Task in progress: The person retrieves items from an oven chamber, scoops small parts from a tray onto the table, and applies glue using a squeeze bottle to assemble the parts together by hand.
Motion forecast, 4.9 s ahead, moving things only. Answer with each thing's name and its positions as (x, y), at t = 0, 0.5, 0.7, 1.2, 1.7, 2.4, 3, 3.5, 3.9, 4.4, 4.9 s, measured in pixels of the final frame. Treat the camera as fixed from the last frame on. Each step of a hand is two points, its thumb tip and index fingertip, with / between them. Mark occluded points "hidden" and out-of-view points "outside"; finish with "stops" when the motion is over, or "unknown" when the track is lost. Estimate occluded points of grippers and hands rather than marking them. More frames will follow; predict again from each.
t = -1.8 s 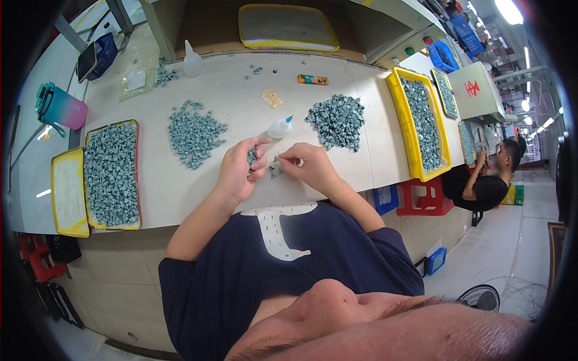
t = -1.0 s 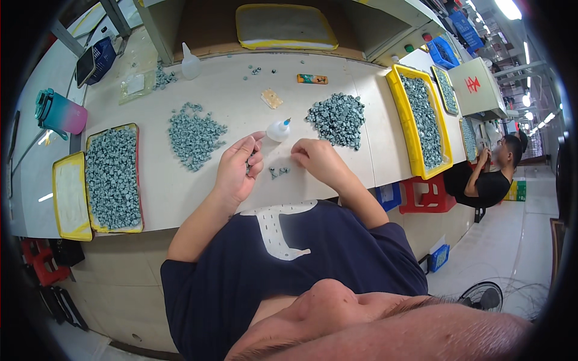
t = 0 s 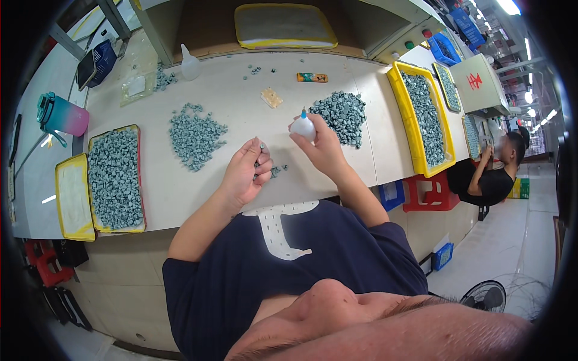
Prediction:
white squeeze glue bottle with blue nozzle: (303, 128) (309, 138) (307, 140) (313, 133) (319, 125) (279, 133) stops
handful of small grey-green plastic parts: (258, 161) (259, 163) (261, 163) (261, 163) (261, 162) (264, 168) (267, 169) (268, 171) (268, 172) (264, 165) (263, 165)
small grey-green plastic part: hidden hidden hidden hidden hidden (309, 114) (310, 121) (289, 148) (280, 151) stops
right hand: (291, 138)/(300, 120) (308, 148)/(312, 127) (311, 149)/(311, 131) unknown

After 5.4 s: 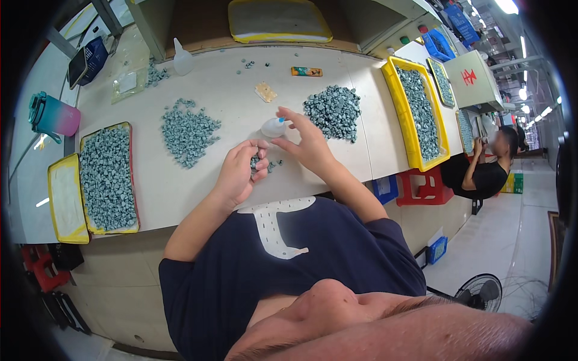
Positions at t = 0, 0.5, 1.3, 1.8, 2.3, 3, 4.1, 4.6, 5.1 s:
white squeeze glue bottle with blue nozzle: (274, 127) (299, 128) (300, 133) (304, 132) (305, 131) (301, 132) (304, 136) (298, 138) (297, 138)
left hand: (256, 143)/(264, 147) (259, 146)/(272, 144) (258, 140)/(264, 135) (260, 141)/(267, 139) (255, 138)/(263, 139) (246, 133)/(253, 140) (252, 136)/(261, 145) stops
right hand: (277, 137)/(281, 111) (291, 138)/(295, 120) (292, 143)/(295, 122) (294, 145)/(298, 121) (296, 143)/(299, 120) (293, 145)/(295, 121) (302, 147)/(303, 122) (304, 146)/(302, 129) (305, 145)/(300, 129)

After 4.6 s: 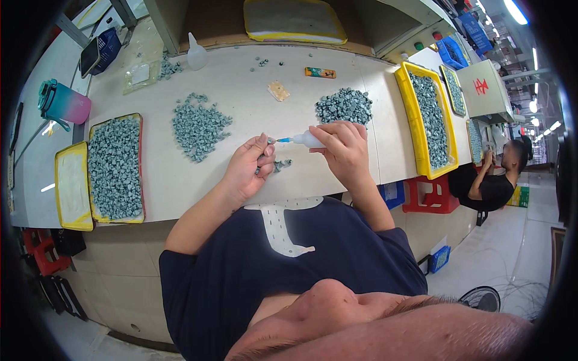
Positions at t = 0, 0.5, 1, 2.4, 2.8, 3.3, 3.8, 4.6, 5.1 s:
white squeeze glue bottle with blue nozzle: (310, 139) (309, 138) (310, 139) (296, 119) stops
handful of small grey-green plastic parts: (259, 163) (260, 164) (260, 164) (258, 163) (261, 162) (262, 160) (231, 147) (248, 149) (255, 160)
small grey-green plastic part: hidden hidden hidden (333, 141) (328, 138) (284, 141) (277, 142) (266, 142) (268, 140)
left hand: (262, 133)/(267, 145) (264, 134)/(268, 146) (263, 134)/(272, 145) (261, 137)/(267, 144) (262, 135)/(268, 144) (262, 135)/(268, 143) (223, 127)/(228, 130) (243, 130)/(248, 134) (254, 134)/(260, 140)
right hand: (315, 147)/(314, 130) (316, 146)/(312, 130) (317, 147)/(312, 131) (335, 146)/(337, 139) (330, 142)/(332, 139) (287, 148)/(287, 138) (258, 132)/(251, 108) (272, 148)/(268, 137) (273, 144)/(267, 135)

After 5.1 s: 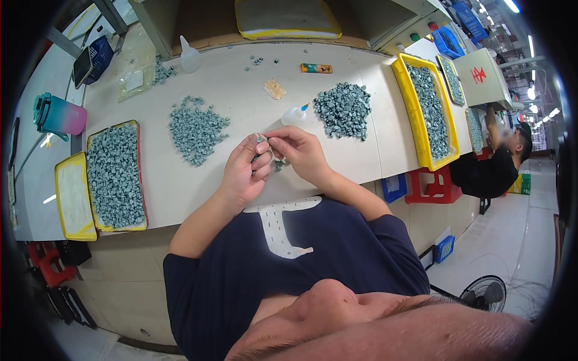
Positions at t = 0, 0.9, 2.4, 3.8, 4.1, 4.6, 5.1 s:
small grey-green plastic part: (267, 139) (268, 139) (271, 142) (271, 139) (272, 141) (278, 146) (283, 146)
left hand: (252, 134)/(259, 140) (252, 133)/(259, 145) (261, 142)/(264, 147) (261, 138)/(268, 151) (268, 147)/(275, 156) (275, 155)/(273, 148) (273, 160)/(275, 148)
right hand: (273, 144)/(265, 135) (275, 143)/(275, 136) (273, 145)/(278, 142) (279, 145)/(276, 137) (281, 143)/(277, 135) (282, 149)/(283, 147) (287, 151)/(288, 145)

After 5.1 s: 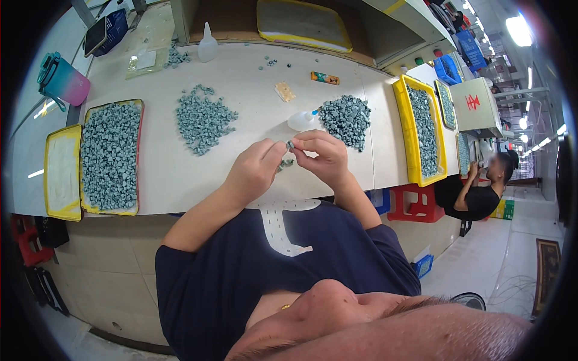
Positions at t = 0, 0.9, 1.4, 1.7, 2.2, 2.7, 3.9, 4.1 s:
white squeeze glue bottle with blue nozzle: (302, 120) (302, 120) (302, 121) (332, 119) (323, 130) (317, 136) (322, 134) (326, 124)
left hand: (278, 158)/(283, 146) (280, 151)/(276, 148) (265, 138)/(276, 138) (274, 140)/(281, 139) (274, 138)/(281, 136) (263, 129)/(270, 146) (269, 134)/(273, 147) (269, 134)/(272, 145)
right hand: (292, 151)/(295, 145) (313, 139)/(313, 135) (291, 130)/(300, 117) (320, 126)/(326, 110) (308, 143)/(320, 120) (314, 147)/(321, 126) (322, 143)/(329, 126) (318, 131)/(327, 117)

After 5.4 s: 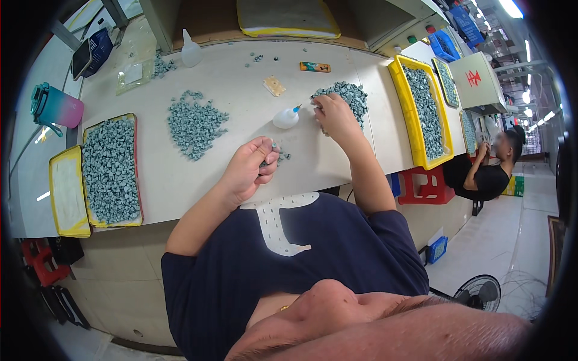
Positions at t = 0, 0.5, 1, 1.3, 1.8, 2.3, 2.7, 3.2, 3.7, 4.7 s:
white squeeze glue bottle with blue nozzle: (286, 117) (286, 117) (286, 117) (286, 117) (286, 117) (287, 118) (300, 124) (310, 127) (314, 128) (311, 133)
small grey-green plastic part: (314, 106) (284, 137) (276, 144) (276, 144) hidden hidden hidden hidden hidden hidden
left hand: (270, 140)/(276, 150) (270, 140)/(275, 151) (270, 140)/(275, 152) (268, 143)/(270, 153) (271, 143)/(272, 155) (264, 136)/(274, 138) stops
right hand: (317, 108)/(316, 103) (287, 143)/(289, 134) (282, 151)/(281, 144) (281, 150)/(280, 145) (289, 144)/(288, 139) (287, 127)/(291, 105) (291, 135)/(295, 110) (309, 136)/(313, 116) (318, 136)/(318, 118) (328, 135)/(315, 122)

